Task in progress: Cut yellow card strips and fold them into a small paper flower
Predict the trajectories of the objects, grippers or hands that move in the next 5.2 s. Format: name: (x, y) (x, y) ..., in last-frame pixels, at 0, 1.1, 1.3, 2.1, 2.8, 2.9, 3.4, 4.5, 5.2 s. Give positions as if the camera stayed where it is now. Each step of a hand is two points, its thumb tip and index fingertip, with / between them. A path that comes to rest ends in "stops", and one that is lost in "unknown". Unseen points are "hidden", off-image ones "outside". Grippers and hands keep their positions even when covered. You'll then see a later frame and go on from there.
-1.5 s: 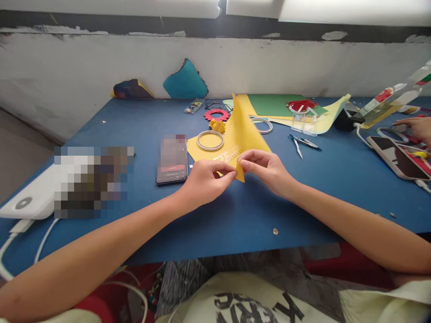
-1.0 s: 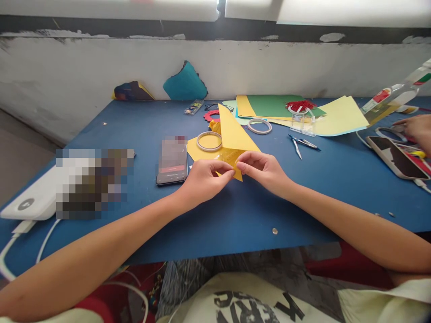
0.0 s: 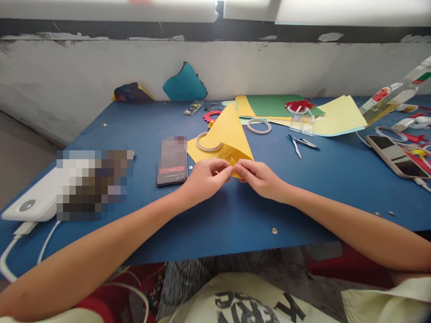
small folded yellow paper piece: (235, 171) (234, 172) (235, 172) (242, 182) (233, 170) (234, 170) (234, 167) (229, 166) (230, 169)
left hand: (237, 169)/(232, 180) (239, 172)/(227, 186) (237, 172)/(226, 186) (241, 182)/(233, 195) (239, 168)/(226, 177) (240, 169)/(226, 177) (233, 165)/(226, 175) (232, 166)/(231, 166) (233, 164)/(232, 169)
right hand: (234, 168)/(242, 180) (235, 170)/(242, 183) (236, 170)/(245, 184) (233, 172)/(241, 184) (231, 179)/(239, 170) (231, 178)/(238, 172) (239, 163)/(239, 174) (240, 174)/(232, 173) (241, 173)/(234, 170)

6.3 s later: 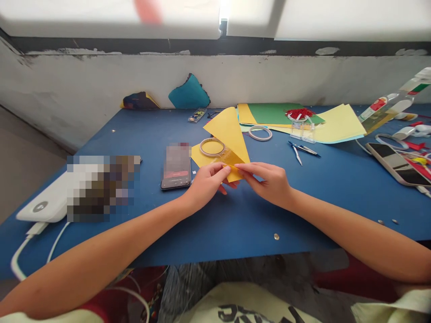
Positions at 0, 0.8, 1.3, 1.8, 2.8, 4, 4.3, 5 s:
small folded yellow paper piece: (233, 174) (238, 188) (245, 193) (242, 195) (244, 198) (243, 197) stops
left hand: (233, 167)/(237, 176) (242, 206)/(241, 192) (246, 225)/(247, 211) (245, 217)/(247, 206) (245, 220)/(247, 215) (242, 216)/(249, 206) (243, 216)/(245, 213) (241, 214)/(248, 208)
right hand: (243, 173)/(236, 170) (241, 185)/(238, 185) (249, 187)/(245, 191) (249, 195)/(246, 191) (253, 198)/(248, 200) (254, 200)/(250, 201) (252, 208)/(244, 193) (251, 194)/(241, 186)

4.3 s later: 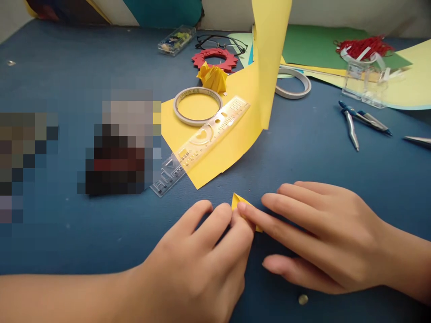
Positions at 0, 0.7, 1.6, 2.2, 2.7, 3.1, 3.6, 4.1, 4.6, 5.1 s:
small folded yellow paper piece: (242, 208) (244, 210) (245, 211) (247, 213) (247, 213) (251, 217) (247, 211) (245, 210) (242, 208) (248, 213)
left hand: (240, 263)/(244, 241) (237, 258)/(252, 235) (236, 257)/(254, 229) (236, 259)/(248, 233) (237, 251)/(252, 228) (231, 247)/(252, 220) (234, 254)/(252, 225) (234, 253)/(253, 225) (234, 252)/(251, 227) (234, 248)/(251, 224)
right hand: (264, 259)/(247, 209) (262, 215)/(242, 195) (260, 210)/(238, 193) (260, 208)/(236, 193) (260, 209)/(236, 193) (260, 210)/(238, 193) (269, 239)/(255, 218) (265, 235)/(254, 215) (253, 221)/(236, 199) (264, 216)/(239, 198)

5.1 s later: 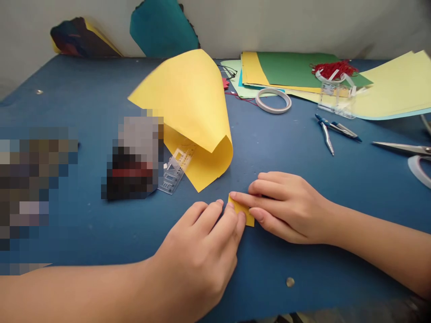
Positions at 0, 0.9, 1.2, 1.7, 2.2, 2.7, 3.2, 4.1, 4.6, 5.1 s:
left hand: (231, 241)/(245, 219) (232, 240)/(244, 220) (232, 241)/(244, 222) (233, 242)/(245, 223) (234, 237)/(241, 221) (236, 214)/(229, 215) (231, 205)/(232, 205) (231, 216)/(239, 201) (234, 219)/(243, 205) (235, 222)/(244, 207)
right hand: (254, 210)/(234, 197) (257, 205)/(233, 195) (250, 213)/(234, 200) (255, 212)/(245, 211) (261, 225)/(274, 231) (254, 225)/(262, 228) (255, 238)/(258, 231) (254, 239)/(263, 231) (255, 229)/(263, 228) (257, 227)/(266, 229)

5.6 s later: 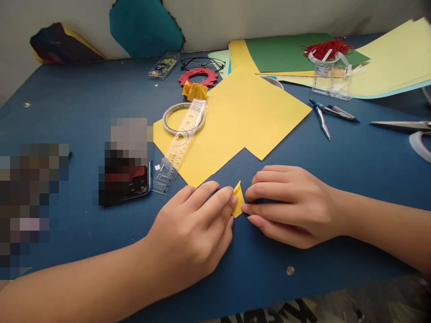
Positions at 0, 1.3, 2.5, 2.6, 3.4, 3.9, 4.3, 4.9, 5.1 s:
left hand: (231, 217)/(239, 204) (227, 217)/(235, 202) (228, 218)/(238, 203) (229, 218)/(238, 203) (229, 218)/(239, 203) (230, 218)/(238, 203) (231, 219)/(239, 204) (236, 226)/(238, 206) (233, 228)/(237, 208)
right hand: (253, 218)/(259, 219) (243, 207)/(243, 193) (249, 197)/(232, 187) (248, 197)/(231, 187) (248, 196)/(236, 190) (246, 195)/(233, 181) (247, 196)/(233, 185) stops

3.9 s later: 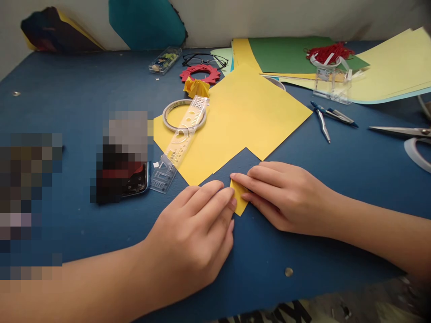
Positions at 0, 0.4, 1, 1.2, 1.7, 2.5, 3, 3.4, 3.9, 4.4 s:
left hand: (230, 219)/(239, 204) (231, 220)/(239, 204) (236, 226)/(238, 207) (233, 229)/(237, 209) (249, 270)/(235, 206) (246, 279)/(232, 211) (240, 255)/(240, 209) (229, 236)/(239, 211) (229, 227)/(237, 210) (230, 226)/(237, 208)
right hand: (247, 195)/(234, 181) (248, 196)/(233, 185) (249, 197)/(232, 185) (250, 197)/(233, 185) (252, 201)/(235, 201) (251, 195)/(229, 196) (247, 196)/(239, 193) (246, 203)/(245, 201) stops

